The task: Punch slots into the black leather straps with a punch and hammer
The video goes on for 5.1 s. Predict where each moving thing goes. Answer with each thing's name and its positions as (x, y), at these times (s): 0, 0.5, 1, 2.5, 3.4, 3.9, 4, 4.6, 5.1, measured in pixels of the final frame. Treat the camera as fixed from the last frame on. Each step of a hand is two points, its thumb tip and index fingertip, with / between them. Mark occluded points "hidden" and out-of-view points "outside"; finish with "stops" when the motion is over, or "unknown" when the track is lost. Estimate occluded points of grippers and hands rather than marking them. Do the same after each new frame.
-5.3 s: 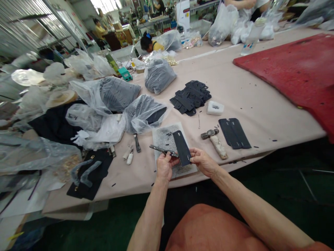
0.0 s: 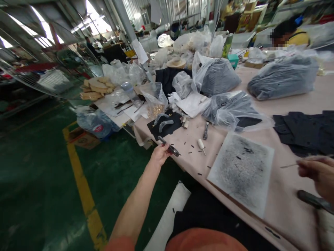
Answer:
steel slot punch: (169, 146) (157, 168) (158, 170) (147, 171) (152, 191) (161, 202) (153, 193) (164, 178) (162, 179)
thin metal pin: (291, 165) (178, 172) (169, 176) (171, 167) (178, 183) (180, 183) (180, 183) (208, 170) hidden
left hand: (170, 144)/(170, 145) (154, 164)/(153, 167) (156, 166)/(155, 168) (146, 171)/(145, 170) (152, 186)/(152, 187) (161, 197)/(162, 197) (154, 190)/(155, 190) (160, 175)/(160, 174) (158, 177)/(156, 177)
right hand: (287, 152)/(296, 157) (177, 171)/(178, 172) (170, 173)/(169, 177) (171, 166)/(174, 167) (177, 181)/(179, 180) (180, 179)/(182, 180) (183, 177)/(185, 179) (204, 172)/(206, 176) (207, 173)/(206, 173)

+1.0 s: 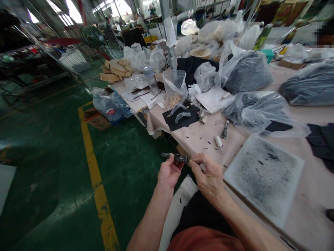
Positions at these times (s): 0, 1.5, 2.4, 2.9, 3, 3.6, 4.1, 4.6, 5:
steel slot punch: (175, 158) (167, 156) (166, 176) (171, 189) (164, 179) (179, 166) (176, 167) (168, 167) (170, 167)
thin metal pin: (197, 164) (196, 156) (196, 173) (197, 174) (198, 174) (229, 166) hidden hidden hidden
left hand: (173, 154)/(173, 155) (168, 155)/(166, 155) (165, 172)/(165, 173) (170, 184)/(170, 184) (164, 177)/(165, 177) (174, 163)/(176, 162) (172, 164)/(172, 164) (164, 165)/(165, 162) (167, 165)/(166, 162)
right hand: (193, 162)/(192, 165) (194, 155)/(196, 157) (193, 172)/(195, 172) (196, 171)/(197, 172) (199, 169)/(201, 171) (224, 168)/(225, 173) (223, 170)/(222, 170) (202, 165)/(200, 165) (212, 152)/(210, 150)

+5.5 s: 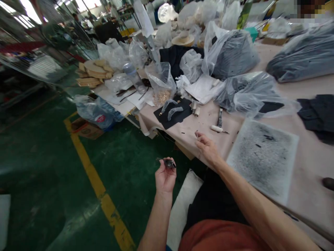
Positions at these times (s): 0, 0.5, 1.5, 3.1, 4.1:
steel slot punch: (169, 163) (173, 161) (291, 150) outside outside
thin metal pin: (198, 137) (196, 162) hidden hidden (308, 174)
left hand: (164, 160)/(164, 160) (168, 158)/(169, 156) (310, 156)/(287, 150) outside outside
right hand: (197, 143)/(198, 145) (199, 169)/(200, 172) outside/(331, 158) outside outside

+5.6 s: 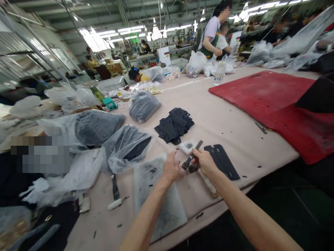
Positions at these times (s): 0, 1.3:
steel slot punch: (192, 155) (167, 209)
left hand: (180, 162)/(178, 152) (166, 219)/(176, 215)
right hand: (191, 149)/(190, 154) (166, 205)/(169, 208)

